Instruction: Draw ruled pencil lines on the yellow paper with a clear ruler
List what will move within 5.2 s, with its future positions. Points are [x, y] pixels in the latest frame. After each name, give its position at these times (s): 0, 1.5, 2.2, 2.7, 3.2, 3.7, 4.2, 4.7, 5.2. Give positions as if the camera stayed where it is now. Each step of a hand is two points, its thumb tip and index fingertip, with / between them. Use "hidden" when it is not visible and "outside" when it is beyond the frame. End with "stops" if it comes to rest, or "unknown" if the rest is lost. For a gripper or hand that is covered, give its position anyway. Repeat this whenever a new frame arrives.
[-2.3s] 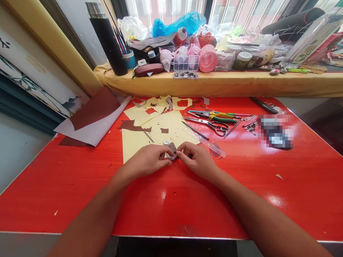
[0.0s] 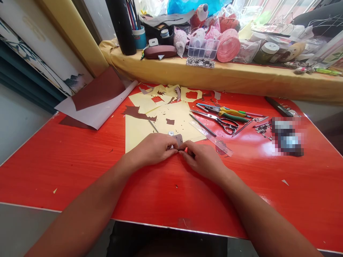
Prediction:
small brown leather piece with metal fittings: [179, 141] [182, 141] [184, 136] [190, 133] [189, 131] [189, 130] [190, 131] [188, 130] [187, 133]
left hand: [175, 149]/[176, 153] [177, 147]/[178, 148] [178, 143]/[178, 146] [181, 140]/[183, 144] [181, 140]/[184, 143] [180, 139]/[185, 143] [181, 140]/[184, 143] [181, 139]/[183, 144] [179, 141]/[182, 144]
right hand: [182, 153]/[179, 151] [182, 149]/[183, 150] [186, 148]/[186, 150] [192, 143]/[189, 148] [190, 144]/[187, 147] [192, 145]/[188, 149] [191, 146]/[187, 149] stops

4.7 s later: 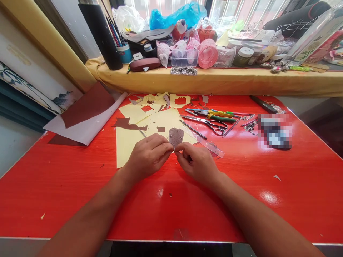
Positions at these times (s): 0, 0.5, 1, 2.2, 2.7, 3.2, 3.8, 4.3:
small brown leather piece with metal fittings: [176, 137] [176, 139] [175, 140] [175, 140] [173, 143] stops
left hand: [169, 147]/[172, 151] [169, 149]/[172, 152] [169, 149]/[171, 152] [171, 148]/[173, 149] [168, 150]/[169, 152] [170, 152]/[170, 153] [170, 150]/[169, 154] [165, 137]/[167, 137]

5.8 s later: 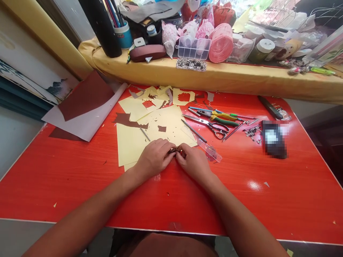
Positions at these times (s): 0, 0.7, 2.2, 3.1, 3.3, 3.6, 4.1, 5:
left hand: [173, 150]/[175, 151] [171, 150]/[173, 153] [171, 151]/[172, 153] [171, 151]/[172, 154] [171, 151]/[172, 154] [171, 153]/[173, 154] [170, 162]/[174, 156] [169, 160]/[174, 155]

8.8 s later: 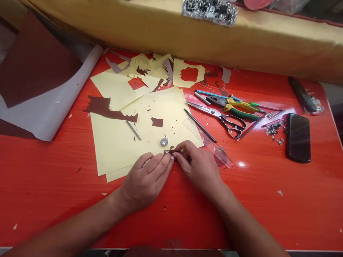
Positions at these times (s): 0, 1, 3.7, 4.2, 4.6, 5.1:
left hand: [164, 170]/[174, 160] [165, 170]/[177, 161] [210, 158]/[214, 160] [208, 157]/[212, 158] [204, 156]/[209, 154] [135, 139]/[140, 139]

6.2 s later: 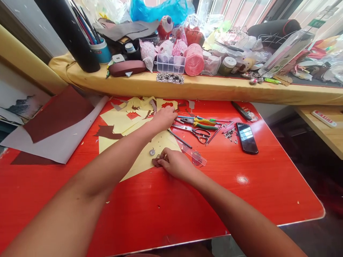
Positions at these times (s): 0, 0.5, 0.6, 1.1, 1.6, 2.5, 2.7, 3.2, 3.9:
short metal punch rod: [168, 124] [159, 128] [155, 139] [152, 156] [153, 157] [155, 160] [155, 161] [157, 161] hidden
left hand: [173, 119]/[175, 120] [156, 123]/[156, 125] [151, 134]/[151, 135] [151, 159]/[153, 160] [152, 160]/[155, 162] [153, 160]/[155, 163] [154, 161]/[156, 163] [155, 160]/[158, 163] [157, 161]/[159, 164]

